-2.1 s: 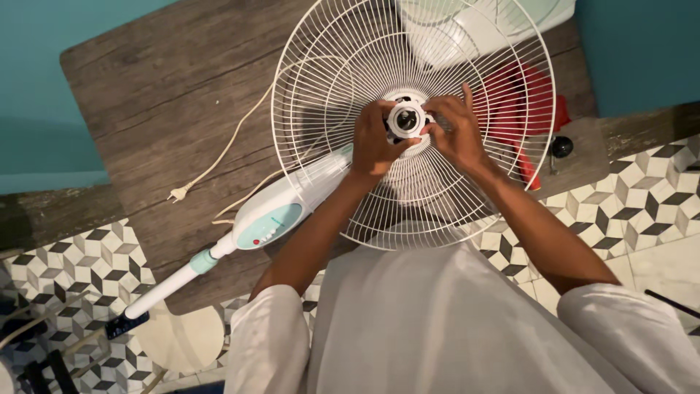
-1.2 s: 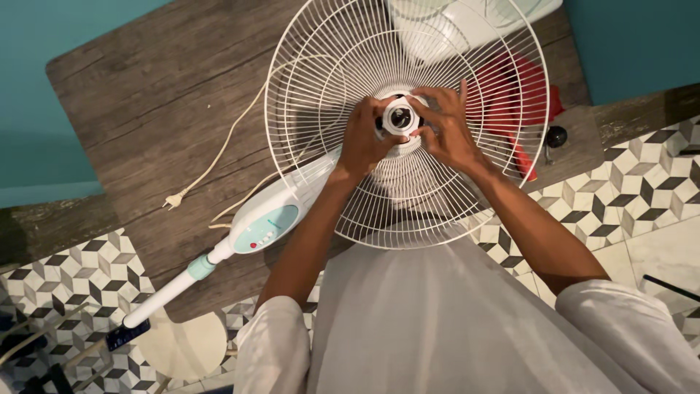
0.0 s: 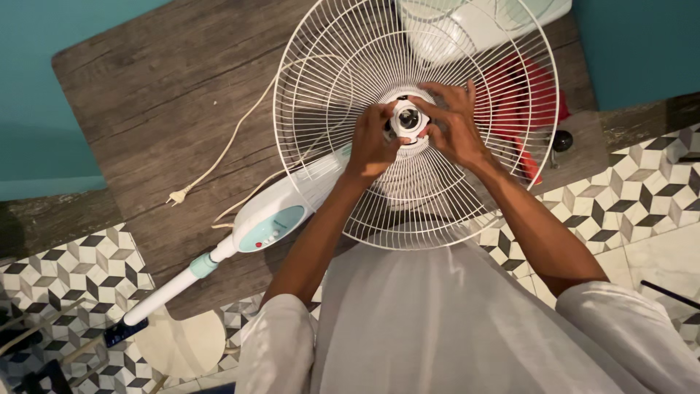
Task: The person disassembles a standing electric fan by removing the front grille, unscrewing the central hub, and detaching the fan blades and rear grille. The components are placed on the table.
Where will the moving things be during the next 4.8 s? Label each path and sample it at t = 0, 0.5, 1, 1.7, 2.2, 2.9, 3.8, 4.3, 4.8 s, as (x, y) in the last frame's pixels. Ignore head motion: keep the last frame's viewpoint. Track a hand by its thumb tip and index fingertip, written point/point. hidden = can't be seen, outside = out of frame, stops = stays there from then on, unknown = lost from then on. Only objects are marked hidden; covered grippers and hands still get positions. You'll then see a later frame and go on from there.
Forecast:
white plastic locking ring nut: (409, 118) (409, 117) (406, 114) (413, 111) (412, 111) (411, 110) (408, 107) (409, 103) (417, 104)
left hand: (412, 137)/(389, 108) (415, 145)/(398, 97) (413, 136)/(376, 110) (420, 139)/(400, 95) (406, 132)/(402, 83) (404, 132)/(400, 78) (417, 127)/(381, 94) (413, 126)/(384, 88) (413, 128)/(404, 80)
right hand: (429, 128)/(412, 105) (415, 153)/(417, 106) (421, 126)/(405, 101) (428, 126)/(418, 93) (417, 139)/(422, 91) (418, 138)/(418, 89) (420, 131)/(405, 89) (431, 108)/(420, 85) (437, 106)/(429, 93)

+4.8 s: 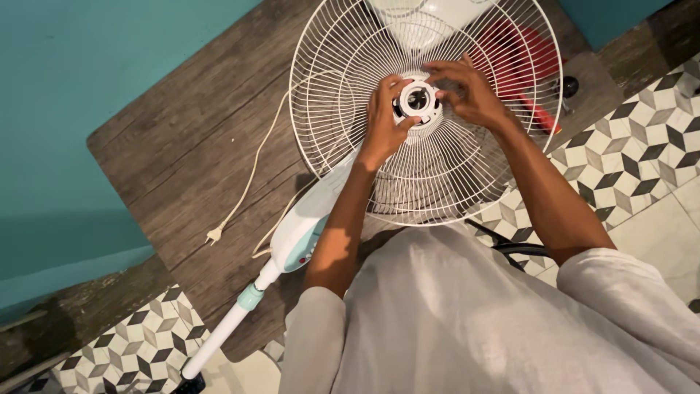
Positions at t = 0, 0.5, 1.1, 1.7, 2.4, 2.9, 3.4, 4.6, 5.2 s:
white plastic locking ring nut: (417, 98) (410, 100) (406, 100) (405, 95) (407, 93) (408, 92) (417, 77) (482, 81) hidden
white wire rear fan grille: (423, 98) (419, 98) (416, 97) (415, 95) (416, 93) (417, 94) (418, 97) (410, 83) (473, 3)
white fan stand with motor and cord: (312, 217) (309, 220) (307, 220) (308, 219) (310, 216) (311, 217) (313, 218) (317, 212) (305, 196)
left hand: (419, 122)/(400, 80) (421, 128)/(394, 78) (416, 134)/(388, 76) (414, 126)/(382, 71) (413, 126)/(381, 72) (416, 128)/(388, 73) (312, 181)/(298, 176) (352, 183)/(339, 156) (340, 177)/(318, 147)
right hand: (437, 96)/(426, 86) (420, 134)/(416, 67) (404, 134)/(401, 84) (420, 108)/(400, 73) (424, 96)/(411, 67) (412, 123)/(409, 72) (416, 102)/(424, 61) (462, 109)/(505, 62) outside

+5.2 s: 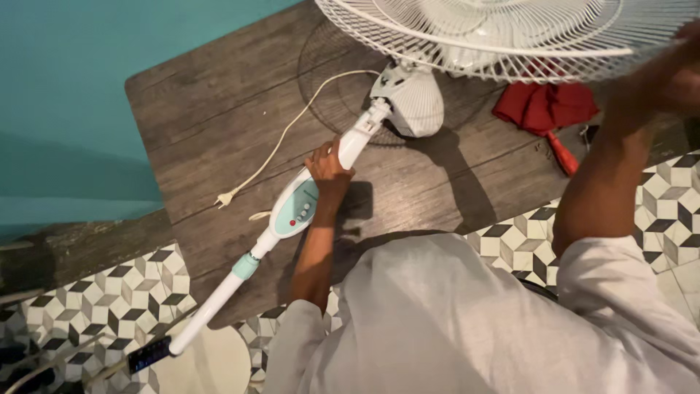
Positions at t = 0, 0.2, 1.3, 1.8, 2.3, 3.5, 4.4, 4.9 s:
white wire rear fan grille: (509, 20) (523, 24) (547, 52) outside outside outside outside outside
white fan stand with motor and cord: (313, 184) (306, 182) (302, 148) (326, 152) stops
left hand: (351, 172)/(338, 138) (344, 168)/(330, 135) (428, 89)/(390, 34) outside outside outside outside outside
right hand: (686, 9)/(685, 22) outside outside outside outside outside outside outside

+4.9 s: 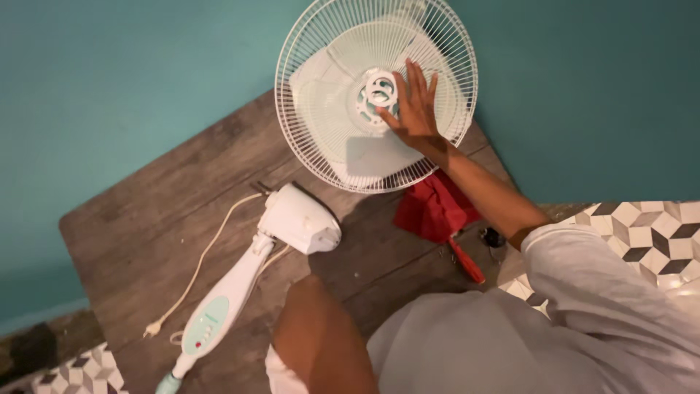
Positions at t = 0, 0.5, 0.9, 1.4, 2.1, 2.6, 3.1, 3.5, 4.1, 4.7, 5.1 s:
left hand: (356, 206)/(326, 186) (368, 188)/(354, 182) (362, 189)/(359, 192) (358, 199)/(358, 193) (367, 166)/(362, 152) (353, 136)/(357, 121) (347, 139)/(354, 123) (347, 146)/(356, 131) (343, 147)/(357, 133) (336, 155)/(348, 139) (335, 179)/(353, 166)
right hand: (379, 109)/(398, 73) (381, 113)/(399, 75) (379, 115)/(395, 74) (378, 117)/(388, 72) (418, 171)/(397, 154) (419, 169)/(395, 150) (422, 160)/(392, 146) (414, 158)/(387, 147) (427, 165)/(394, 150) (421, 170)/(389, 156) (423, 171)/(392, 155)

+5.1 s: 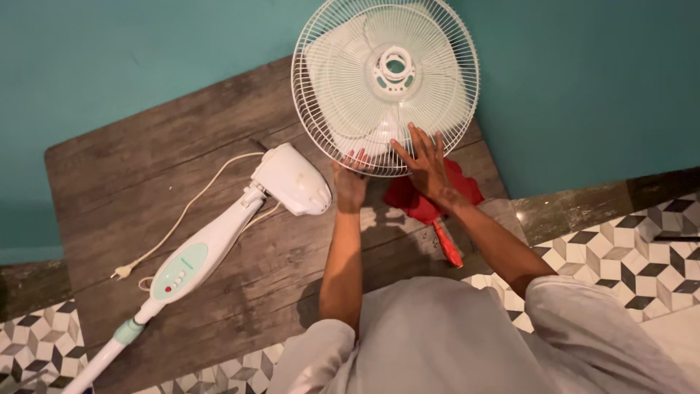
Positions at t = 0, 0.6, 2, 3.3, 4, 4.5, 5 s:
white plastic locking ring nut: (395, 63) (395, 63) (395, 63) (285, 168) (459, 213) (490, 213) (482, 210)
white wire rear fan grille: (387, 79) (387, 87) (377, 115) (377, 115) (377, 115) (377, 115) (381, 103)
left hand: (332, 160)/(352, 150) (341, 163)/(338, 158) (294, 264)/(293, 259) (280, 251)/(283, 245) (378, 239)/(381, 233) (383, 229)/(383, 221) (366, 196)/(358, 198)
right hand: (421, 163)/(393, 142) (416, 176)/(395, 151) (348, 235)/(352, 207) (327, 188)/(323, 174) (452, 227)/(462, 220) (465, 219)/(491, 212) (430, 176)/(454, 163)

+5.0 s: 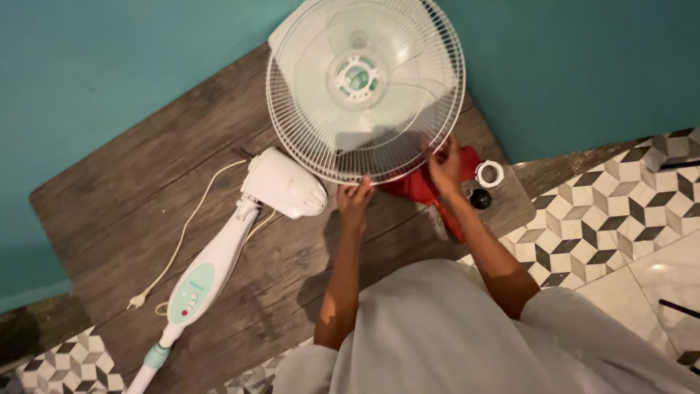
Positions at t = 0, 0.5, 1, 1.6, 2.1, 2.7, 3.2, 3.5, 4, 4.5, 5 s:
white wire rear fan grille: (363, 81) (360, 60) (356, 51) (354, 48) (355, 48) (356, 48) (366, 60) (364, 61) (364, 57) (358, 60) (358, 55)
translucent mint fan blades: (360, 79) (360, 79) (360, 79) (360, 79) (360, 79) (360, 79) (364, 96) (362, 97) (363, 79) (372, 109) (374, 113)
left hand: (366, 178)/(358, 181) (347, 153)/(336, 146) (336, 136)/(338, 134) (317, 150)/(326, 143) (366, 119)/(371, 108) (353, 139)/(350, 136) (356, 160)/(365, 158) (307, 157)/(320, 145) (314, 118)/(288, 127) (318, 116)/(329, 111) (334, 134)/(349, 129)
right hand: (425, 147)/(449, 129) (421, 130)/(426, 120) (422, 109)/(438, 95) (419, 102)/(415, 99) (418, 97)/(413, 96) (424, 93)/(417, 94) (461, 83)/(446, 87) (458, 83)/(449, 87) (436, 71)/(452, 61) (436, 86)/(453, 78) (428, 103)/(452, 84)

